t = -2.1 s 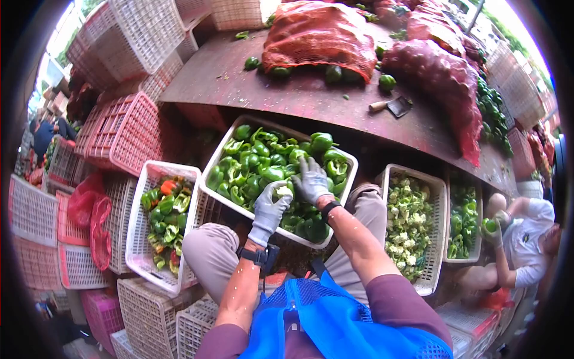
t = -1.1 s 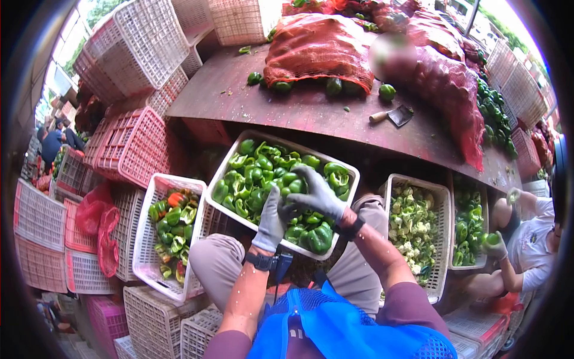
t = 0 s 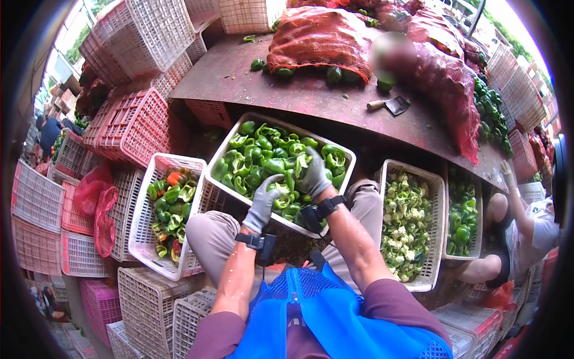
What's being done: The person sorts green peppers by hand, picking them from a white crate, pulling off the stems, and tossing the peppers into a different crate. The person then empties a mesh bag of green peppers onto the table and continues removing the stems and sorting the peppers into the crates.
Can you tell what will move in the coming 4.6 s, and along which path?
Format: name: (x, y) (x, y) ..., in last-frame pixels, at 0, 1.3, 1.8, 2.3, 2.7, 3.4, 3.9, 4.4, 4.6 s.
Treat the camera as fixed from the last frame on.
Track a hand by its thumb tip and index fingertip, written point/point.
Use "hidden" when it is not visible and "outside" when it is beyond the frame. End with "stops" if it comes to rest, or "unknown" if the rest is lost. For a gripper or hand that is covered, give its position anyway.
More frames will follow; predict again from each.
green bell pepper: (334, 75) (334, 75) (334, 75) (334, 75) (334, 75) (328, 85) (302, 167) (297, 178) (298, 181)
left hand: (279, 191)/(283, 177) (293, 186)/(292, 168) (304, 187)/(302, 169) (307, 186)/(303, 167) (304, 190)/(302, 170) (303, 191)/(300, 172) (291, 166)/(309, 167) (302, 193)/(298, 178) (297, 193)/(295, 178)
right hand: (306, 148)/(299, 154) (351, 162)/(351, 161) (324, 149)/(332, 133) (300, 151)/(304, 138) (306, 131)/(311, 124) (325, 81)/(341, 74) (304, 170)/(308, 152) (299, 174)/(302, 177) (311, 162)/(304, 171)

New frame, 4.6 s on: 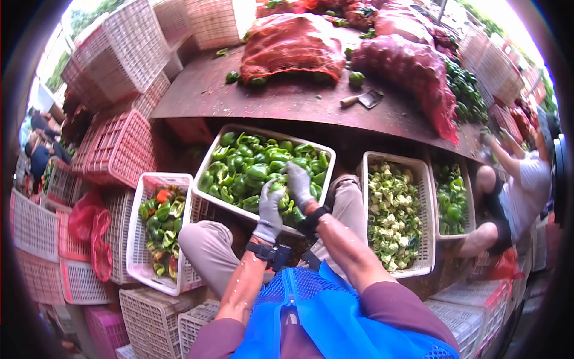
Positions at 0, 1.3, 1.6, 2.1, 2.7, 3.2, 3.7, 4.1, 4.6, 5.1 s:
green bell pepper: (280, 182) (263, 190) (265, 187) (262, 192) hidden hidden hidden hidden hidden hidden
green bell pepper: (356, 79) (356, 79) (356, 79) (356, 79) (356, 79) (356, 77) (335, 86) (276, 173) (278, 183) (266, 181)
left hand: (280, 192)/(276, 179) (263, 192)/(256, 179) (262, 192)/(258, 179) (254, 189)/(257, 179) (250, 173)/(240, 159) (249, 169)/(241, 156) (249, 168)/(240, 155) (273, 173)/(274, 170) (287, 189)/(278, 185) (257, 168)/(270, 167)
right hand: (290, 162)/(285, 172) (265, 196)/(270, 185) (265, 191)/(266, 180) (278, 181)/(272, 175) (389, 193)/(391, 184) (351, 78)/(360, 67) (333, 80)/(336, 74) (283, 169)/(283, 162) (281, 175)/(282, 177) (300, 154)/(294, 161)

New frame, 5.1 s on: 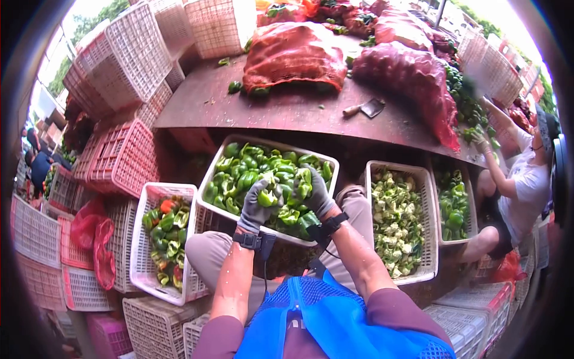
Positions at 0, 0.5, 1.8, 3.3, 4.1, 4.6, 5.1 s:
green bell pepper: (272, 193) (264, 212) hidden hidden hidden hidden hidden
green bell pepper: hidden hidden hidden (289, 76) (329, 175) (320, 189) (268, 203)
left hand: (264, 180)/(276, 179) (253, 196)/(268, 192) (326, 187)/(323, 170) (328, 187)/(323, 172) (339, 177)/(323, 165) (321, 190)/(319, 191) (255, 189)/(273, 191)
right hand: (306, 166)/(299, 173) (281, 195)/(281, 176) (397, 221)/(403, 209) (285, 81)/(294, 70) (346, 163)/(334, 163) (321, 179)/(317, 183) (333, 174)/(326, 177)

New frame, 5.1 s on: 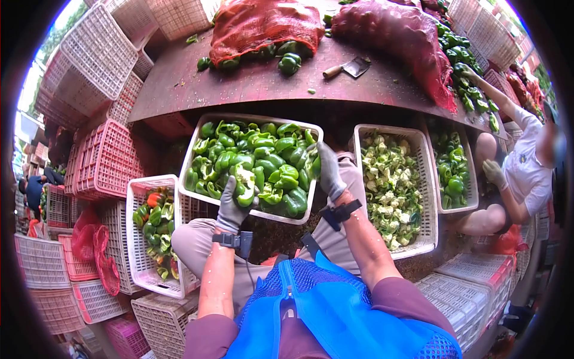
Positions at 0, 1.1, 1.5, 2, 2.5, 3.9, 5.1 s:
green bell pepper: (244, 187) (268, 191) (268, 196) (268, 183) (248, 146) hidden hidden
green bell pepper: (290, 64) (290, 64) (290, 64) (290, 64) (290, 64) (286, 68) (251, 180)
left hand: (228, 175)/(248, 173) (272, 193)/(273, 187) (269, 189)/(274, 185) (266, 172)/(260, 170) (249, 131)/(245, 127) (254, 142)/(249, 122) (231, 192)/(232, 176)
right hand: (314, 146)/(307, 150) (273, 195)/(274, 177) (278, 181)/(272, 178) (282, 175)/(286, 169) (285, 133)/(281, 129) (273, 68)/(284, 57) (251, 148)/(246, 156)

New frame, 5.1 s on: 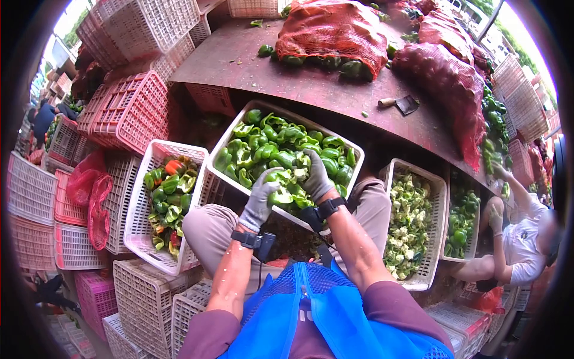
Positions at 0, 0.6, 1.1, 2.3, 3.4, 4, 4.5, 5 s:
green bell pepper: (289, 180) (309, 155) (304, 172) hidden hidden hidden hidden hidden
green bell pepper: (352, 68) (352, 68) (352, 68) (352, 68) (303, 143) (293, 179) (273, 169) (278, 171)
left hand: (279, 187)/(283, 171) (264, 165)/(255, 153) (304, 192)/(300, 184) (330, 155)/(326, 130) (299, 142)/(299, 136) (290, 182)/(290, 177) (271, 167)/(272, 151) (279, 171)/(282, 158)
right hand: (305, 150)/(298, 155) (324, 144)/(312, 142) (305, 167)/(306, 158) (340, 139)/(343, 133) (316, 140)/(309, 121) (316, 153)/(307, 155) (310, 129)/(315, 119) (285, 180)/(284, 170)

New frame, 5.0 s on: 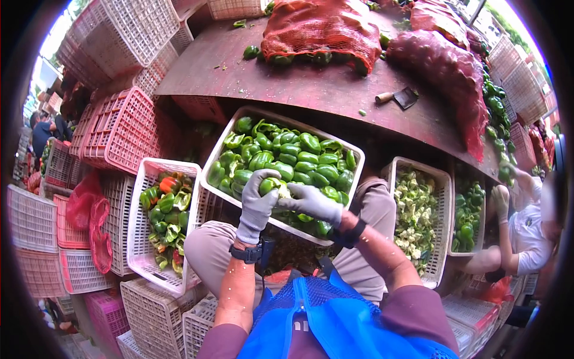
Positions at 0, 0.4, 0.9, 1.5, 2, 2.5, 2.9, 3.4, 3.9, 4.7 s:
green bell pepper: (273, 188) (276, 201) hidden hidden hidden hidden hidden hidden hidden hidden
green bell pepper: (361, 67) (361, 67) (361, 67) (361, 67) (361, 67) (359, 57) (338, 115) (311, 184) (337, 205) (386, 205)
left hand: (274, 191)/(275, 177) (280, 205)/(285, 192) (361, 157)/(367, 149) (374, 166)/(370, 144) (331, 174)/(325, 152) (330, 175)/(323, 153) (331, 154)/(315, 138) (319, 196)/(304, 174) (327, 201)/(337, 205) (384, 193)/(395, 201)
right hand: (280, 200)/(279, 188) (301, 200)/(301, 199) (422, 203)/(420, 205) (412, 214)/(420, 213) (362, 96)/(366, 84) (353, 61)/(366, 51) (344, 109)/(336, 101) (329, 177)/(321, 173) (357, 199)/(348, 195) (428, 198)/(418, 193)

